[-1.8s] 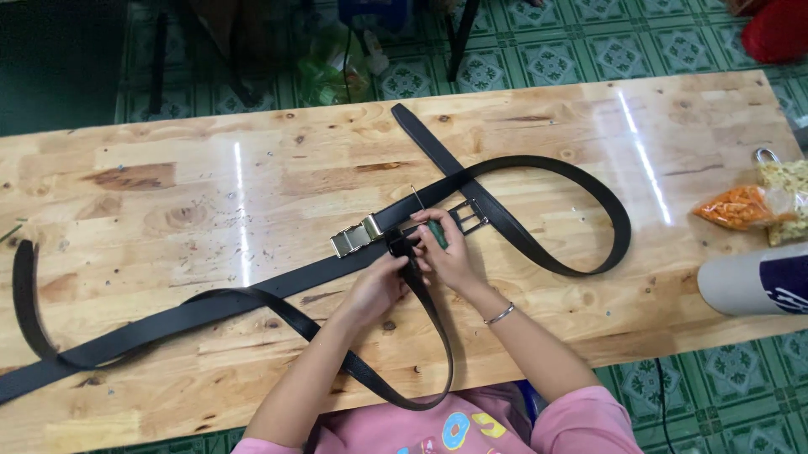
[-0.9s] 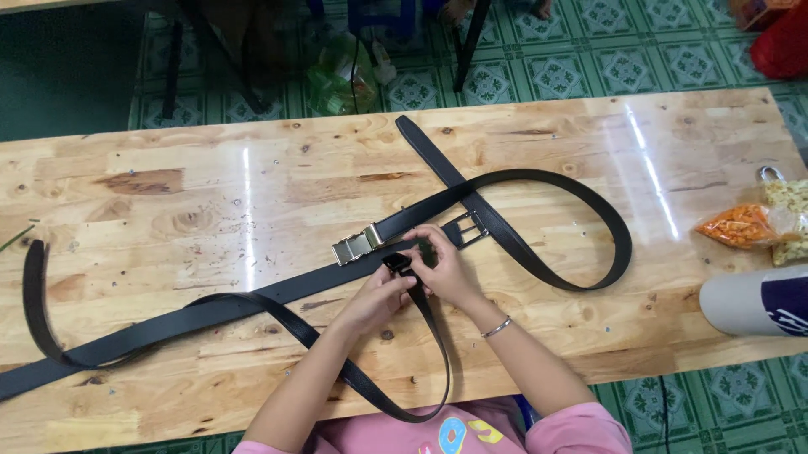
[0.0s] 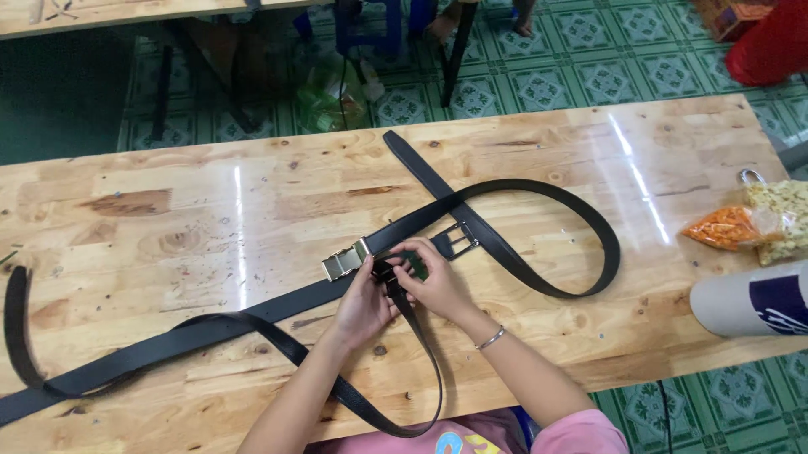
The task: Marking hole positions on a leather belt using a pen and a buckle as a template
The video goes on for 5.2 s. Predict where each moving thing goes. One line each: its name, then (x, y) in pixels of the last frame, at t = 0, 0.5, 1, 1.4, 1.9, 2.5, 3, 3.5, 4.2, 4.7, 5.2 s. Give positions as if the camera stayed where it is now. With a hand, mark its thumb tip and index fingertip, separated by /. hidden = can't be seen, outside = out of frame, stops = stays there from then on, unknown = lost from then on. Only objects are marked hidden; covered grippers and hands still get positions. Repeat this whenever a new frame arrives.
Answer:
small green-handled screwdriver: (414, 262) (415, 262) (410, 261) (412, 259) (412, 258) (416, 253) (425, 246) stops
left hand: (373, 254)/(402, 258) (375, 256)/(405, 262) (372, 255)/(404, 260) (370, 256)/(404, 263) (375, 258)/(409, 264) (374, 266)/(401, 270) (384, 265)/(411, 261) (379, 261)/(404, 258) (394, 275)/(394, 259) (391, 275)/(386, 271) (386, 269)/(385, 262)
right hand: (394, 274)/(391, 252) (399, 266)/(397, 252) (392, 267)/(397, 253) (393, 270)/(399, 254) (391, 275)/(397, 246) (397, 274)/(401, 244) (406, 258)/(412, 237) stops

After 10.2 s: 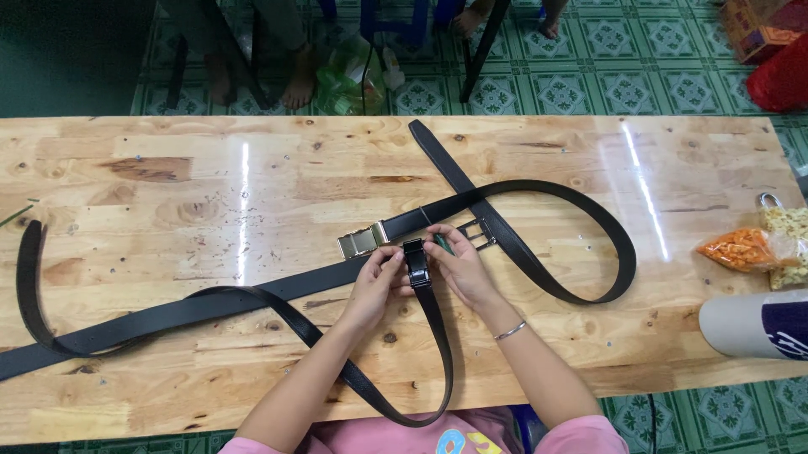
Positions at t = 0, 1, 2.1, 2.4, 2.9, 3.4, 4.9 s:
small green-handled screwdriver: (439, 238) (438, 240) (487, 221) (482, 223) (498, 219) (437, 245) (439, 246)
right hand: (425, 245)/(428, 230) (425, 247)/(427, 233) (493, 213)/(485, 199) (494, 211)/(479, 199) (518, 212)/(505, 193) (426, 256)/(423, 235) (428, 250)/(430, 244)

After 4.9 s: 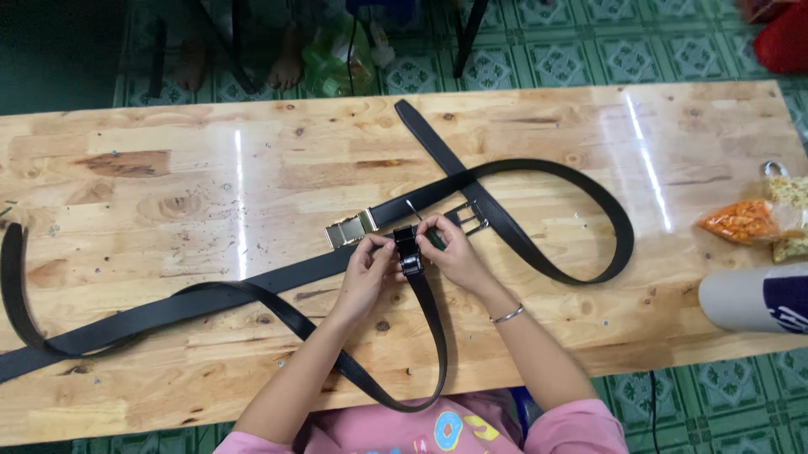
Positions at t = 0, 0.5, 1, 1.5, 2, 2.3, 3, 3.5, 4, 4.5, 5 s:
left hand: (390, 246)/(393, 246) (389, 248)/(389, 246) (388, 249)/(389, 247) (387, 249)/(389, 249) (383, 247)/(393, 234) (394, 252)/(396, 229) (394, 248)/(392, 230) (390, 245)/(389, 239) stops

